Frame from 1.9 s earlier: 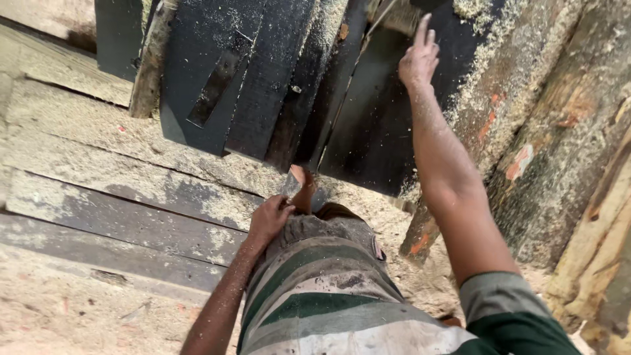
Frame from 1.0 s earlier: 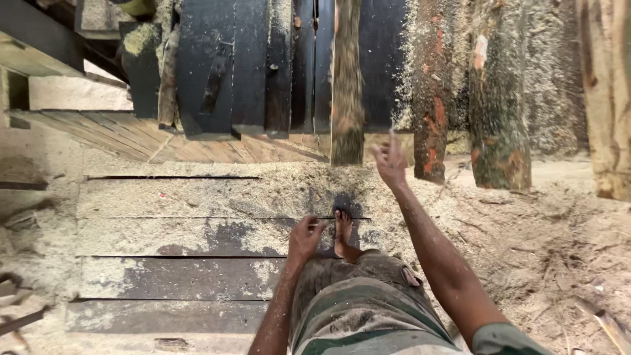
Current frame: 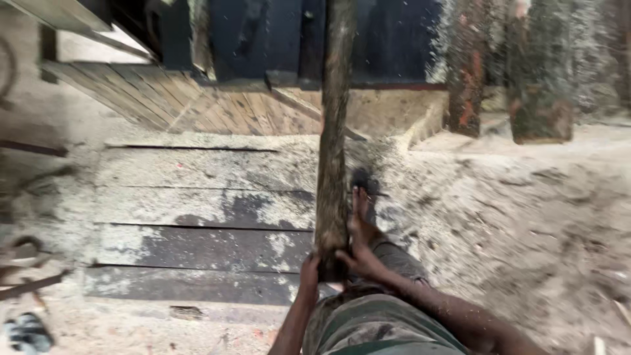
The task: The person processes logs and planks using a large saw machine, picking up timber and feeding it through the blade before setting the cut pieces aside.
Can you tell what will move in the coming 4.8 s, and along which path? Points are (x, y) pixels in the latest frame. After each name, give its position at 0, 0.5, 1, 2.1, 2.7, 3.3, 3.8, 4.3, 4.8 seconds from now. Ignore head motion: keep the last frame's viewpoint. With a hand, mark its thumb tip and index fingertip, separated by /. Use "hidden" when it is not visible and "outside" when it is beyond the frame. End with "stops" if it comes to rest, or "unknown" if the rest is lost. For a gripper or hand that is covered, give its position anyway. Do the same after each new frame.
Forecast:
narrow brown bark-edged timber: (335, 133) (341, 86) (358, 50) hidden hidden hidden hidden hidden hidden
bark slab with orange patches: (467, 61) (467, 61) (467, 61) (466, 40) (391, 65) outside (389, 79) (360, 116) (370, 97)
left hand: (319, 254)/(326, 250) (330, 194)/(339, 192) (354, 145)/(357, 146) (362, 155)/(367, 164) (278, 220)/(268, 213) (264, 122)/(256, 115) (327, 211)/(320, 202) (354, 230)/(350, 226) (360, 212)/(353, 204)
right hand: (337, 255)/(349, 225) (347, 194)/(362, 167) (367, 93)/(391, 64) (395, 148)/(389, 149) (315, 117)/(331, 108) (318, 19)/(320, 34) (352, 110)/(360, 109) (361, 179)/(376, 149) (372, 171)/(383, 151)

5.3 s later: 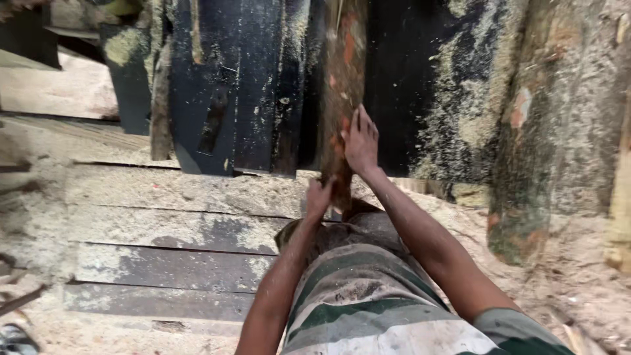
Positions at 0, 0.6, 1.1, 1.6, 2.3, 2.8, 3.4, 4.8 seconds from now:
bark slab with orange patches: (344, 84) (370, 57) outside outside outside (401, 5) (318, 176) (305, 54)
left hand: (338, 178)/(326, 187) (347, 176)/(348, 148) (365, 126)/(371, 95) (371, 98)/(366, 69) (311, 249)/(307, 255) (305, 257)/(299, 255) (298, 282)/(306, 278) (271, 244)/(276, 255)
right hand: (346, 132)/(360, 111) (357, 184)/(370, 143) (379, 136)/(391, 89) (384, 95)/(395, 63) (408, 79)/(410, 60) (412, 110)/(427, 94) (297, 235)/(331, 208) (394, 101)/(435, 81)

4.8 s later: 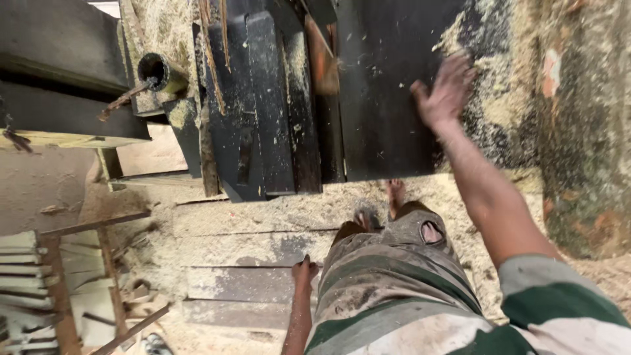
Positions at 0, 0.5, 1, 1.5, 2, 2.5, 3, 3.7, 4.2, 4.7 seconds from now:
thick curved mossy log: (582, 94) (582, 94) (538, 97) (468, 77) (375, 85) (304, 96) (283, 96) (322, 95) (320, 93) (353, 64)
flat black metal bar tool: (245, 153) (245, 153) (245, 153) (245, 153) (245, 153) (245, 153) (245, 153) (245, 153) (189, 140) (199, 117)
left hand: (312, 244)/(319, 254) (328, 251)/(325, 257) (336, 217)/(332, 219) (492, 243)/(476, 242) (349, 215)/(374, 212) (308, 214)/(312, 213) (277, 216)/(295, 215) (218, 196)/(206, 187) (205, 144)/(190, 145) (195, 140)/(191, 141)
right hand: (418, 83)/(463, 54) (462, 204)/(505, 205) (589, 233)/(551, 230) (530, 191)/(501, 194) (413, 239)/(416, 233) (306, 242)/(325, 217) (306, 230)/(332, 228) (317, 213)/(367, 179) (305, 199)/(350, 170) (339, 167)/(389, 142)

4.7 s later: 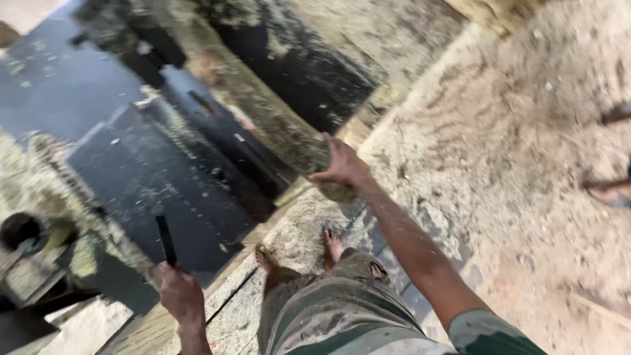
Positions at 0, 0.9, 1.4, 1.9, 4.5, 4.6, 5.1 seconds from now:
thick curved mossy log: (251, 104) (276, 88) (259, 78) (238, 71) (251, 76) (251, 75) (249, 81)
flat black metal bar tool: (167, 242) hidden hidden (81, 269) outside (43, 13) outside
left hand: (179, 270)/(177, 275) (61, 248)/(59, 257) (81, 229)/(77, 238) (38, 264)/(34, 272) outside outside (59, 3)/outside
right hand: (311, 182)/(327, 133) (304, 151)/(318, 111) (289, 138)/(316, 89) (284, 129)/(302, 78) (300, 134)/(322, 81) (299, 133)/(322, 81) (298, 136)/(321, 88)

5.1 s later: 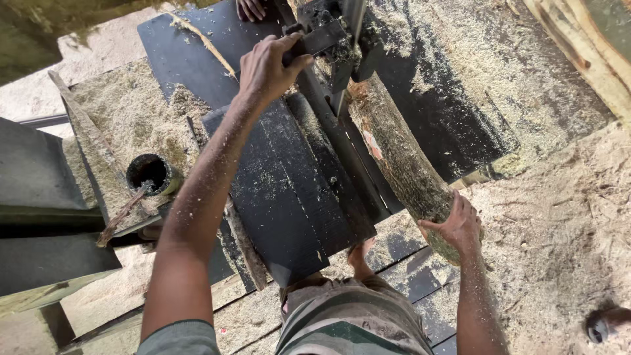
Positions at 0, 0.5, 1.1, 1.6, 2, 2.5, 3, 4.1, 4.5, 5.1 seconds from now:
thick curved mossy log: (394, 153) (398, 150) (396, 147) (396, 148) (399, 140) (409, 124) (427, 127) (403, 106) (404, 106) (397, 108)
flat black metal bar tool: (314, 41) (322, 36) (312, 35) (309, 25) (270, 96) (231, 170) hidden hidden hidden hidden
long black fence beam: (328, 166) (328, 166) (328, 166) (328, 166) (328, 166) (328, 166) (328, 166) (360, 174) (370, 179) (278, 162)
left hand: (309, 62)/(295, 37) (317, 56)/(304, 27) (310, 48)/(296, 35) (306, 38)/(295, 16) (309, 37)/(297, 27) (240, 183)/(235, 187) (248, 204)/(235, 202) (409, 250)/(398, 239) (406, 236)/(391, 229) (359, 192)/(336, 190)
right hand: (420, 225)/(460, 190) (424, 223)/(464, 187) (428, 221)/(466, 182) (429, 217)/(467, 179) (426, 214)/(465, 177) (438, 203)/(477, 164) (444, 207)/(491, 171) (427, 189)/(468, 159) (430, 192)/(469, 159) (434, 179)/(460, 154)

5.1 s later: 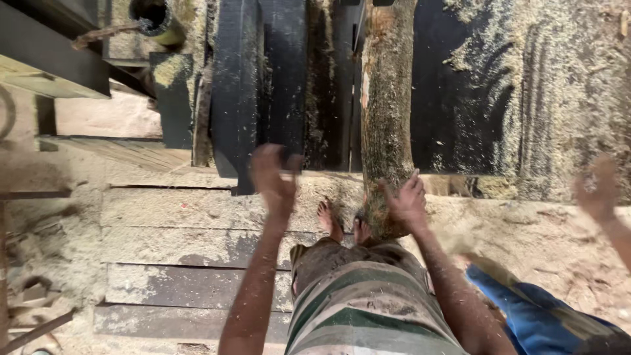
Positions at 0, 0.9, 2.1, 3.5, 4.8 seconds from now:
thick curved mossy log: (387, 99) (395, 115) (360, 217) (359, 144) (372, 57)
long black fence beam: (246, 94) (250, 115) stops
left hand: (305, 160)/(285, 148) (404, 208)/(393, 203) (354, 343)/(349, 322) (359, 255)/(355, 241) (393, 135)/(367, 145)
right hand: (383, 183)/(421, 172) (417, 199)/(407, 199) (368, 328)/(381, 315) (371, 243)/(382, 227) (396, 115)/(402, 118)

